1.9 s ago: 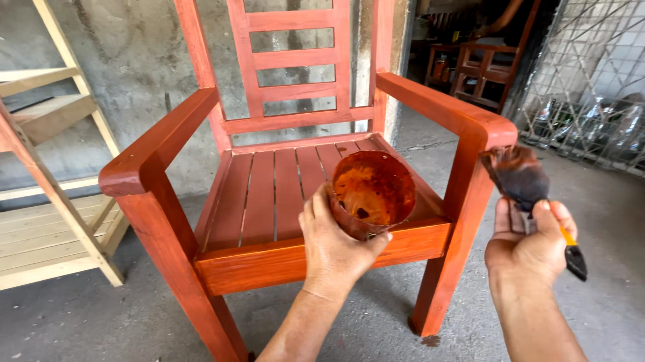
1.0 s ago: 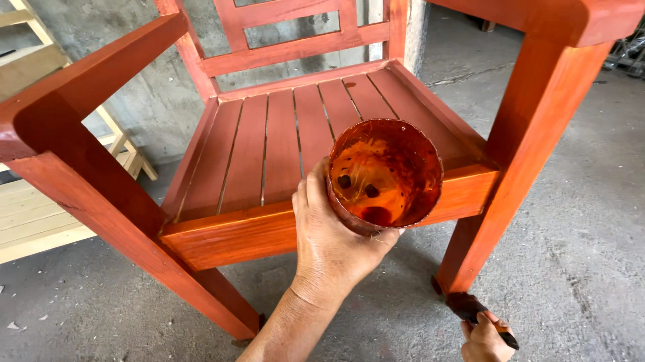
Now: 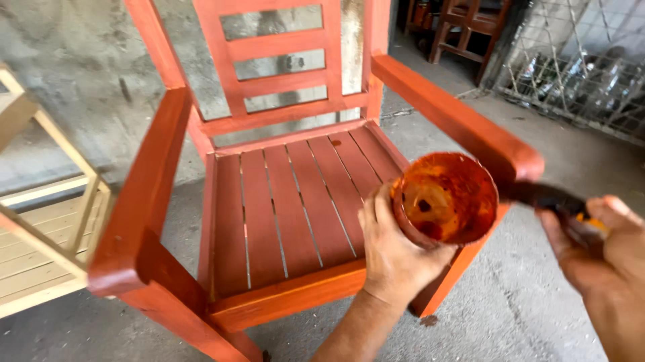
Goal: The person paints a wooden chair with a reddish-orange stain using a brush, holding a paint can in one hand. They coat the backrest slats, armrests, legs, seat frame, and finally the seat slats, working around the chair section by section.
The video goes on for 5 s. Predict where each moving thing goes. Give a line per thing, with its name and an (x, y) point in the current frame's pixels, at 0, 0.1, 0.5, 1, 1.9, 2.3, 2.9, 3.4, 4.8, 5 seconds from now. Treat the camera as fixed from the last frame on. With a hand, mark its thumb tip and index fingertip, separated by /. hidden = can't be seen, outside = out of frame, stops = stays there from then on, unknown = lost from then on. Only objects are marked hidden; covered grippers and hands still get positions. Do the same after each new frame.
red-stained plastic paint cup: (445, 200) (457, 177) (377, 141) (367, 34) (251, 54) (205, 49) (167, 30) (123, 22) (134, 23) (135, 23)
paintbrush with orange and black handle: (564, 205) (555, 206) (583, 107) (384, 16) (276, 13) (301, 50) (256, 229) (237, 151) (231, 223) (228, 240)
left hand: (458, 235)/(394, 181) (478, 212)/(401, 161) (400, 180)/(313, 120) (401, 85)/outside (264, 73)/(227, 52) (229, 65)/(176, 36) (189, 57)/(121, 12) (159, 41)/(82, 10) (172, 49)/(84, 5) (173, 49)/(84, 6)
right hand: (595, 210)/(600, 210) (596, 210)/(599, 211) (617, 128)/(629, 116) (380, 38)/(370, 23) (288, 16)/(271, 22) (319, 40)/(313, 41) (250, 226)/(251, 226) (234, 154)/(231, 151) (229, 230)/(227, 228) (227, 245)/(227, 242)

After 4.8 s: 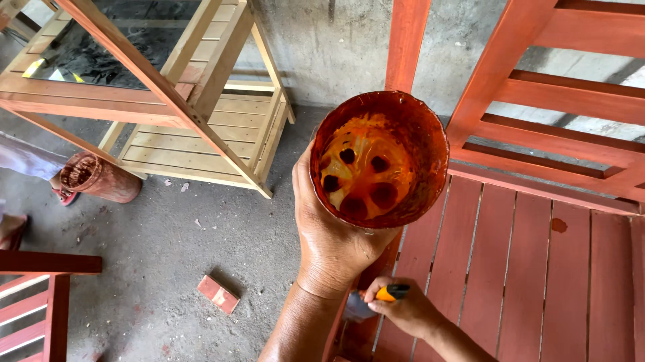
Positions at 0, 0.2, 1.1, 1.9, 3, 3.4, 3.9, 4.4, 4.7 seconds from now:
red-stained plastic paint cup: (379, 161) (380, 161) (417, 118) (428, 126) (421, 160) (425, 154) (434, 147) (444, 164) (447, 199)
paintbrush with orange and black handle: (373, 299) (364, 324) (433, 209) hidden (385, 321) (399, 311) (417, 298) (434, 285) (410, 361)
left hand: (409, 205)/(329, 132) (410, 205)/(328, 133) (426, 164)/(354, 113) (443, 173)/(362, 117) (436, 203)/(359, 140) (441, 192)/(369, 131) (454, 188)/(382, 127) (459, 208)/(388, 144) (465, 243)/(394, 175)
right hand: (368, 308)/(367, 303) (361, 329)/(362, 327) (420, 195)/(413, 184) (450, 161)/(427, 155) (390, 324)/(386, 319) (422, 178)/(419, 166) (445, 196)/(447, 179) (430, 293)/(426, 295) outside

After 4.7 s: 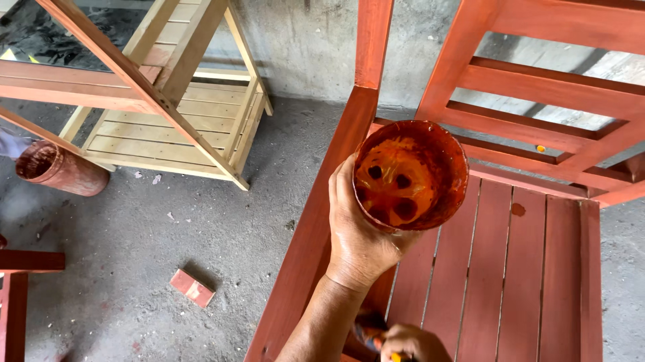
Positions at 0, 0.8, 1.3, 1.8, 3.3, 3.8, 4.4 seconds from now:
red-stained plastic paint cup: (410, 176) (422, 187) (398, 187) (412, 169) (429, 235) (439, 216) (416, 191)
paintbrush with orange and black handle: (381, 342) (413, 335) (456, 218) hidden (412, 340) (428, 354) (471, 196)
left hand: (428, 220)/(360, 153) (426, 228)/(371, 156) (415, 221)/(355, 163) (425, 203)/(365, 148) (442, 278)/(378, 210) (443, 258)/(390, 191) (433, 224)/(377, 169)
right hand: (385, 351)/(383, 350) (415, 343)/(414, 338) (433, 224)/(433, 215) (433, 191)/(431, 180) (420, 334)/(420, 332) (438, 349)/(435, 344) (459, 195)/(460, 191)

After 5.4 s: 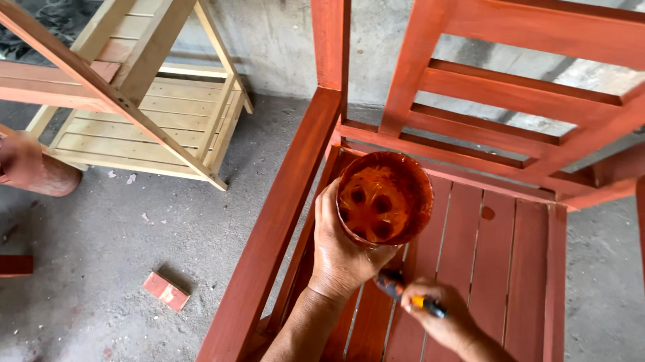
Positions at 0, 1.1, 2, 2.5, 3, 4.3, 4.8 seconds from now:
red-stained plastic paint cup: (384, 199) (390, 285) (380, 267) (370, 233) (378, 224) (375, 256) (377, 242)
paintbrush with orange and black handle: (407, 293) (403, 324) (516, 296) (446, 247) (451, 235) outside (471, 231)
left hand: (398, 235)/(344, 176) (394, 310)/(367, 248) (395, 296)/(359, 241) (385, 257)/(341, 210) (390, 249)/(346, 202) (388, 286)/(342, 230) (393, 268)/(348, 217)
right hand: (407, 307)/(406, 303) (405, 321)/(392, 324) (532, 311)/(541, 308) (454, 267)/(447, 257) (445, 242)/(445, 236) outside (471, 237)/(470, 230)

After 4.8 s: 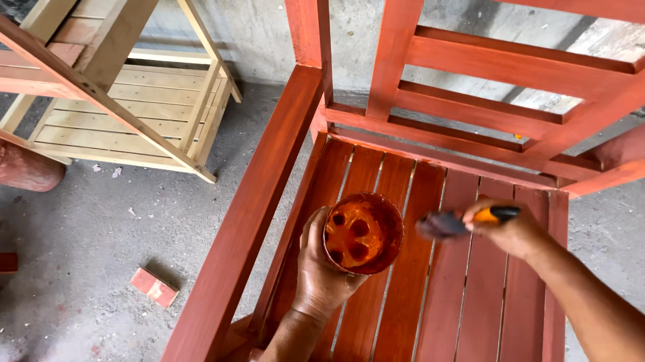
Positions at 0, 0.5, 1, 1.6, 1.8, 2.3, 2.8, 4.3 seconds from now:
red-stained plastic paint cup: (363, 233) (380, 220) (411, 237) (408, 261) (399, 259) (392, 233) (401, 222) (355, 241)
paintbrush with orange and black handle: (466, 220) (477, 202) (449, 346) outside outside (495, 213) (492, 198) (323, 320)
left hand: (380, 261)/(331, 206) (395, 249)/(345, 194) (424, 271)/(373, 204) (417, 298)/(370, 226) (409, 293)/(363, 225) (403, 262)/(358, 202) (416, 249)/(366, 191) (358, 279)/(314, 206)
right hand: (466, 226)/(465, 219) (476, 214)/(474, 205) outside outside outside/(458, 361) (497, 221)/(496, 214) (492, 209)/(490, 203) (319, 327)/(316, 310)

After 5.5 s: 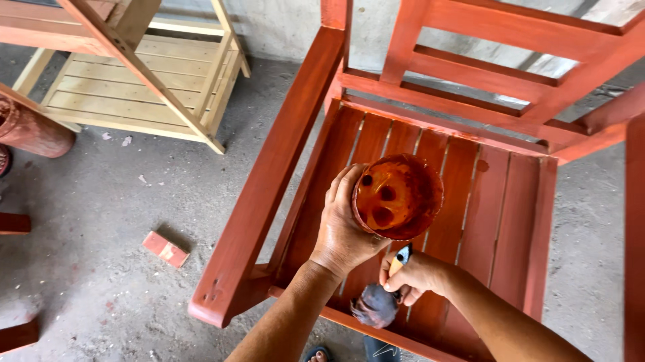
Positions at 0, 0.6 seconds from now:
red-stained plastic paint cup: (397, 197) (418, 207)
paintbrush with orange and black handle: (385, 287) (490, 328)
left hand: (399, 231)/(362, 163) (421, 241)/(387, 173)
right hand: (385, 289)/(383, 283) (493, 328)/(487, 321)

